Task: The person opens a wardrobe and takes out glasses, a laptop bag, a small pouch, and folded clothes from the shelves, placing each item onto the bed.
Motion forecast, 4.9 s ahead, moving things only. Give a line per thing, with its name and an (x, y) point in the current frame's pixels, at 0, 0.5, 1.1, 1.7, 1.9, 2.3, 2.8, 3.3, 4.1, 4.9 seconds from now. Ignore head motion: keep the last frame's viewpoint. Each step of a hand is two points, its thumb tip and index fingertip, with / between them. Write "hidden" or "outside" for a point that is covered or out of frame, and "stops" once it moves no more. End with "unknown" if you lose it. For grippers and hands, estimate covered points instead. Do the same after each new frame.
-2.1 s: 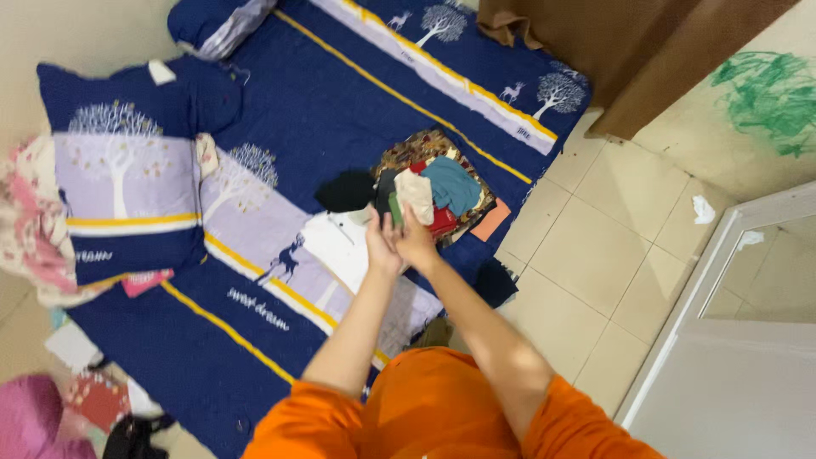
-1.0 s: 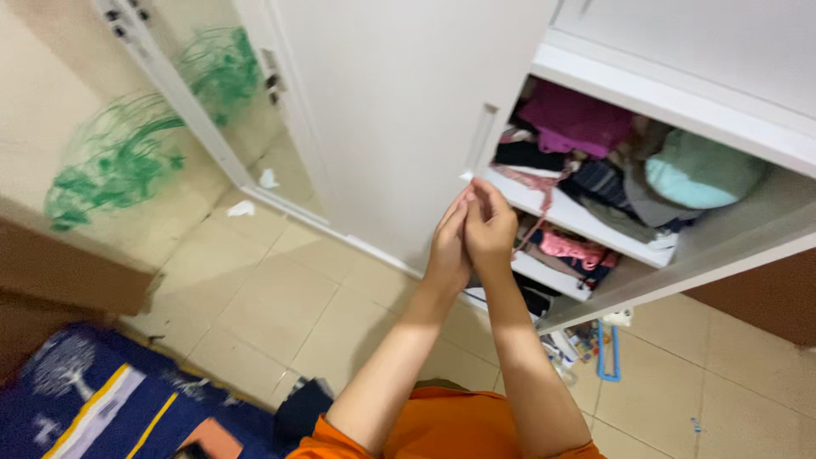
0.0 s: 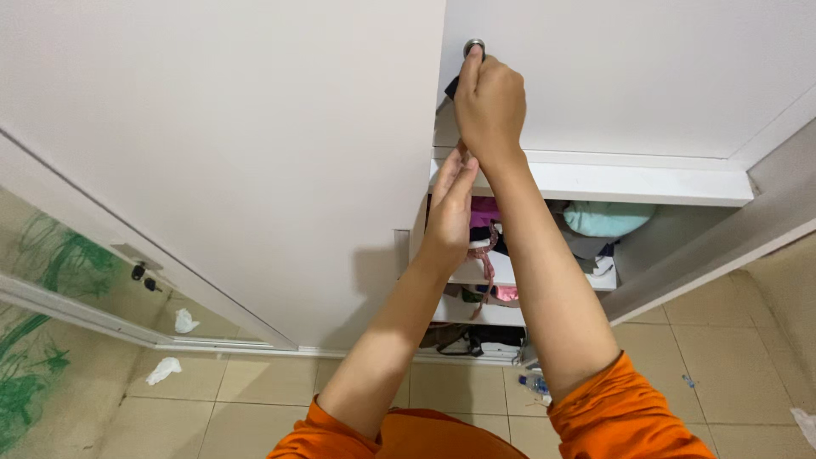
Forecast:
small white lockable cabinet door: (625, 70) (643, 74) (642, 77) (780, 195) outside outside outside outside outside (775, 116)
black keys on a ring: (464, 77) (496, 68) (528, 129) (745, 311) hidden hidden hidden hidden hidden (700, 254)
left hand: (472, 163)/(477, 139) (474, 174)/(465, 142) (474, 186)/(464, 152) (610, 324)/(613, 302) (666, 366)/(672, 343) (810, 456)/(797, 433) outside outside outside (608, 266)/(608, 208)
right hand: (472, 48)/(470, 91) (520, 56)/(503, 86) (556, 111)/(540, 145) (789, 263)/(748, 274) outside outside outside outside outside (573, 260)/(706, 237)

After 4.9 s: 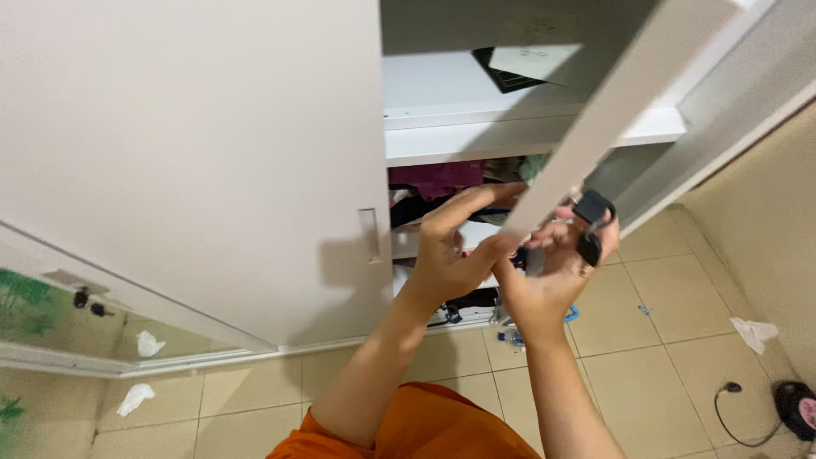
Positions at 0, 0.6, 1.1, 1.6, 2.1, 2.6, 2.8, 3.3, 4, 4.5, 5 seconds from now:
small white lockable cabinet door: (631, 96) (572, 75) (570, 41) (563, 26) (569, 13) outside (562, 9) (554, 19) stops
black keys on a ring: (590, 219) (590, 219) (465, 86) (442, 70) (438, 59) (432, 49) (430, 45) (418, 29) (432, 21) stops
left hand: (514, 241)/(509, 189) (432, 136)/(428, 99) (436, 142)/(412, 87) (458, 132)/(407, 86) (458, 127)/(414, 81) (459, 97)/(412, 52) (447, 98)/(409, 48) (429, 98)/(406, 48) (420, 99)/(412, 59) (406, 103)/(409, 65) (406, 105)/(422, 73)
right hand: (491, 241)/(594, 204) (431, 126)/(489, 101) (435, 117)/(471, 86) (433, 73)/(438, 60) (426, 66)/(435, 56) (411, 44)/(417, 29) (416, 38)/(422, 33) (404, 34)/(426, 34) (425, 22)/(420, 51) (437, 50)/(442, 38) (427, 42)/(440, 36)

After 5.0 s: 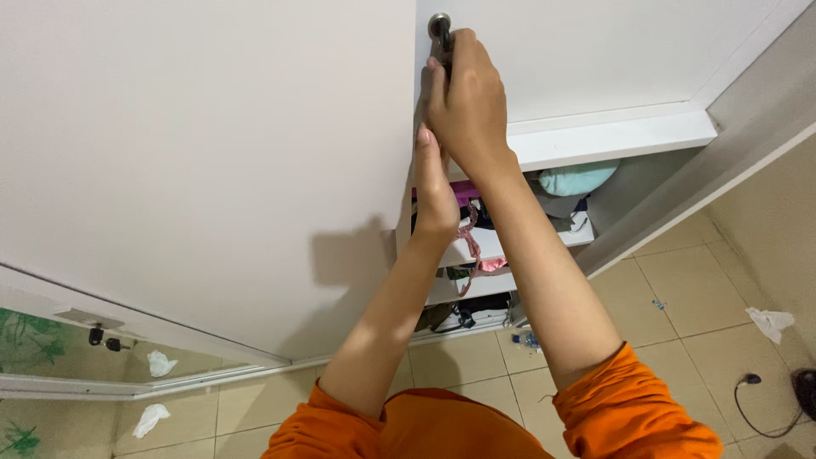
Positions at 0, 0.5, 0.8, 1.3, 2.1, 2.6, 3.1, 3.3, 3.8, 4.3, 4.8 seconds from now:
folded mint and gray clothes: (574, 181) (574, 181) (574, 181) (574, 181) (574, 181) (718, 145) (718, 128) (730, 133) (711, 147) (662, 185) (636, 213)
left hand: (419, 132)/(433, 93) (426, 145)/(454, 118) (431, 158)/(461, 135) (468, 210)/(477, 208) (506, 212)/(514, 211) (501, 200)/(501, 200) (515, 161)/(525, 163) (525, 159)/(538, 159) (545, 143)/(565, 152) (538, 177)/(556, 184) (524, 232)/(543, 238)
right hand: (437, 60)/(450, 54) (416, 86)/(442, 63) (421, 74)/(453, 51) (535, 193)/(540, 193) (519, 201)/(547, 154) (550, 154)/(551, 143) (555, 180)/(568, 149) (554, 170)/(576, 146) (578, 172)/(580, 162) (575, 231)/(564, 214) (613, 231)/(625, 204)

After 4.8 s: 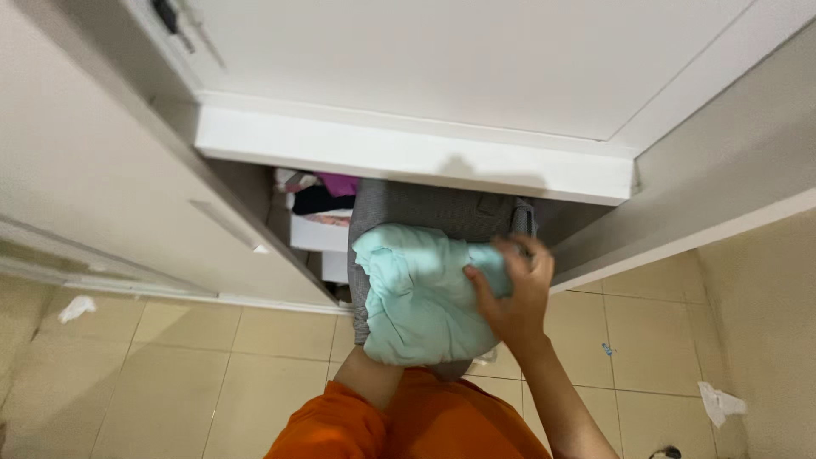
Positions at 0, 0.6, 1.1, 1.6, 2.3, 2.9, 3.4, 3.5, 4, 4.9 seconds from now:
folded mint and gray clothes: (436, 274) (338, 346) outside outside outside outside outside outside hidden hidden
left hand: (413, 248)/(434, 257) (294, 341)/(323, 336) outside outside outside outside outside outside (302, 288)/(320, 281) (344, 222)/(364, 220)
right hand: (460, 277)/(479, 249) (380, 369)/(393, 323) outside outside outside outside outside outside (338, 282)/(334, 278) (401, 185)/(410, 178)

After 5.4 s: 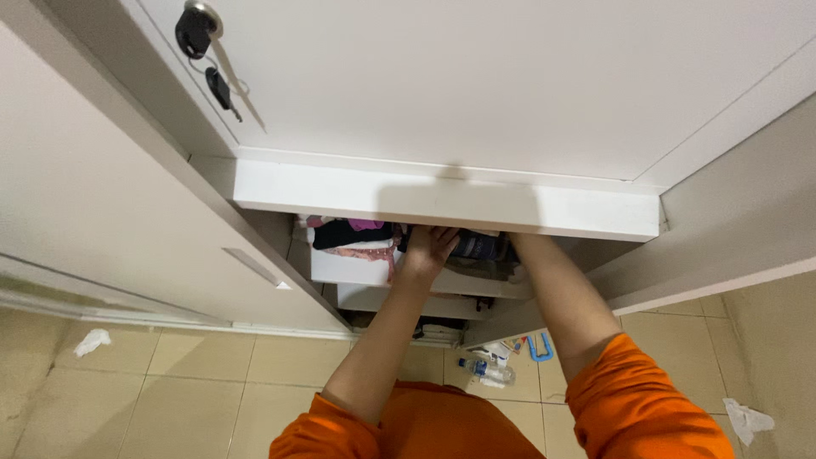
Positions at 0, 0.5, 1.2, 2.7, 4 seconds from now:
folded pink shirt and tan clothes stack: hidden hidden hidden (496, 255) (438, 340)
left hand: (427, 213)/(442, 211) (433, 201)/(444, 200) (441, 158)/(458, 154) (470, 186)/(479, 178) (400, 329)/(408, 312)
right hand: (485, 169)/(494, 161) (518, 126)/(528, 117) (498, 140)/(508, 129) (467, 333)/(486, 295) outside/(403, 396)

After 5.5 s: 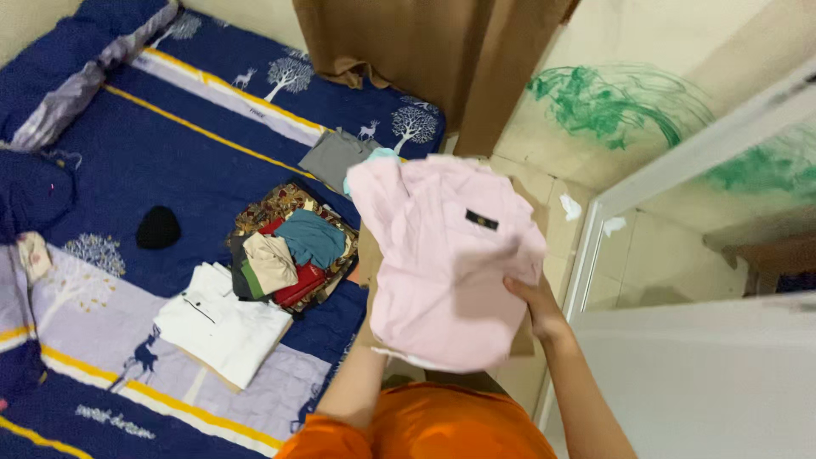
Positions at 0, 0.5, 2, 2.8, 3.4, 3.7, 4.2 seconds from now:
folded pink shirt and tan clothes stack: (449, 261) (414, 153) (373, 115) (373, 115) hidden hidden hidden
right hand: (505, 281)/(512, 254) (463, 145)/(461, 132) (346, 82)/(340, 84) (337, 353)/(334, 361) outside outside outside

